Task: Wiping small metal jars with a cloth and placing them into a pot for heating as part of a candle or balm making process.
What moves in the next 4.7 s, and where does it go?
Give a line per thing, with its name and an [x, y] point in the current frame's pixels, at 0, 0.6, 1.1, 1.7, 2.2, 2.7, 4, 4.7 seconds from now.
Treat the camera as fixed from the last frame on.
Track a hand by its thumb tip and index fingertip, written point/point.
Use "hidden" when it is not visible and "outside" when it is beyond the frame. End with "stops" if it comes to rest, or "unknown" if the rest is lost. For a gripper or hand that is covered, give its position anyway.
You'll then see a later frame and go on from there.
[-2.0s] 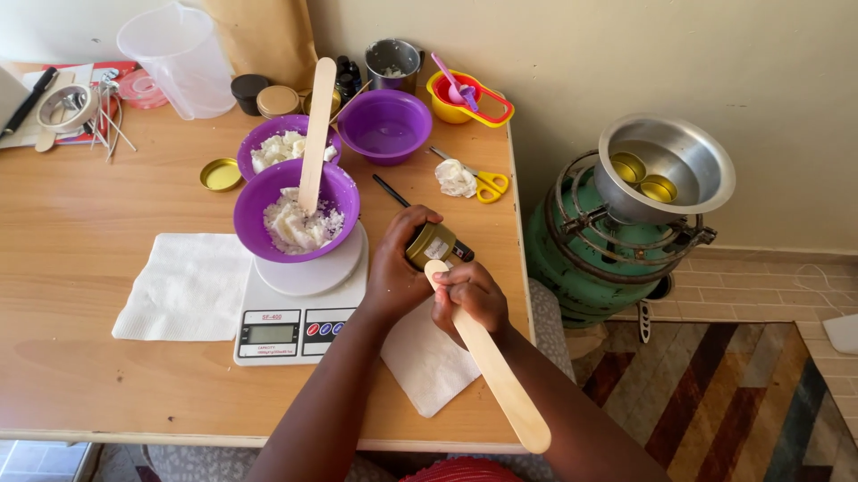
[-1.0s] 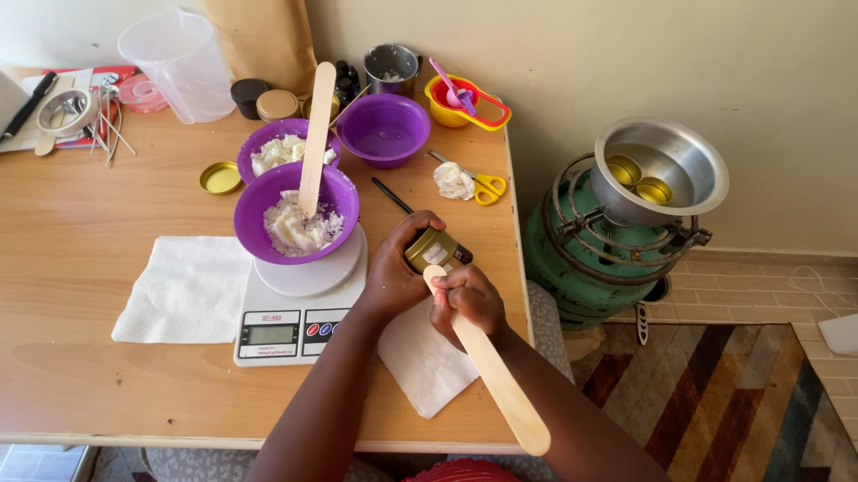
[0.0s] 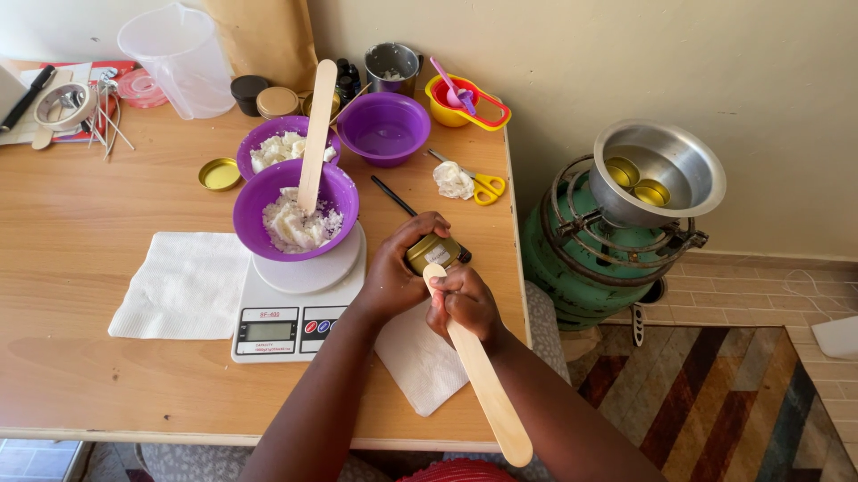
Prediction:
small gold metal tin: [433, 253] [423, 246] [425, 248] [425, 249] [419, 242] [424, 248] stops
wide wooden craft stick: [477, 366] [457, 322] [440, 315] [438, 312] [450, 310] [442, 315] [449, 310] [460, 310]
left hand: [452, 271]/[447, 237] [422, 261]/[436, 219] [435, 261]/[439, 219] [445, 262]/[445, 223] [420, 261]/[430, 215] [423, 262]/[437, 222] [441, 264]/[447, 230] [427, 267]/[446, 230]
right hand: [436, 294]/[446, 310] [448, 263]/[442, 252] [431, 263]/[430, 260] [437, 262]/[437, 261] [445, 256]/[440, 250] [430, 262]/[430, 258] [438, 261]/[442, 262] [443, 257]/[447, 258]

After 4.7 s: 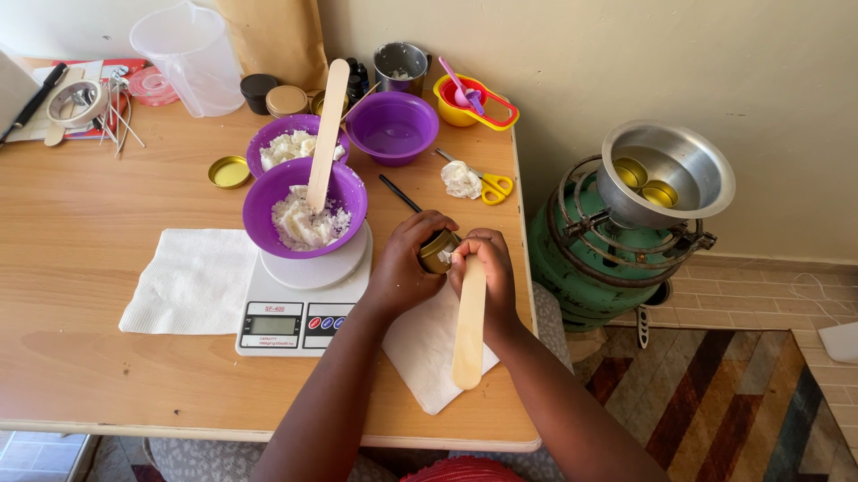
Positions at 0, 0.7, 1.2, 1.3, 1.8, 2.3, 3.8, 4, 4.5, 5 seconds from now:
small gold metal tin: [438, 250] [437, 248] [437, 249] [438, 249] [438, 249] [435, 244] [419, 231] stops
wide wooden craft stick: [472, 309] [463, 315] [469, 317] [470, 317] [474, 315] [485, 312] [455, 311] [436, 316] [443, 315] [461, 295]
left hand: [439, 266]/[459, 229] [437, 263]/[455, 224] [442, 264]/[459, 224] [442, 263]/[458, 224] [437, 263]/[458, 224] [430, 264]/[449, 218] [424, 246]/[424, 201] stops
right hand: [455, 256]/[459, 257] [445, 257]/[449, 248] [450, 256]/[452, 254] [452, 256]/[453, 254] [455, 253]/[457, 254] [460, 250]/[465, 246] [441, 261]/[436, 260] [435, 274]/[435, 266] [431, 267]/[432, 270] [451, 243]/[459, 241]

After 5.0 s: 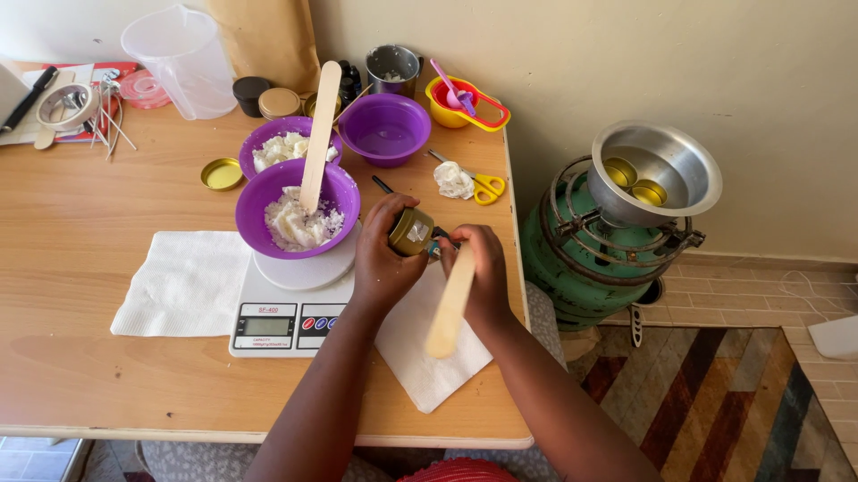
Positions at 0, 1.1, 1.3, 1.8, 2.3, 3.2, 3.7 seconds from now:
small gold metal tin: [412, 233] [413, 233] [413, 233] [413, 233] [425, 240] [436, 239] [426, 243]
wide wooden craft stick: [454, 295] [451, 304] [454, 298] [480, 299] [477, 305] [477, 296] [473, 305]
left hand: [412, 249]/[416, 201] [420, 247]/[418, 201] [424, 249]/[418, 201] [417, 251]/[420, 202] [444, 263]/[439, 206] [450, 265]/[429, 204] [455, 267]/[422, 229]
right hand: [444, 243]/[451, 240] [435, 255]/[428, 255] [439, 245]/[434, 254] [441, 244]/[436, 244] [452, 261]/[459, 211] [438, 266]/[455, 221] [430, 267]/[444, 230]

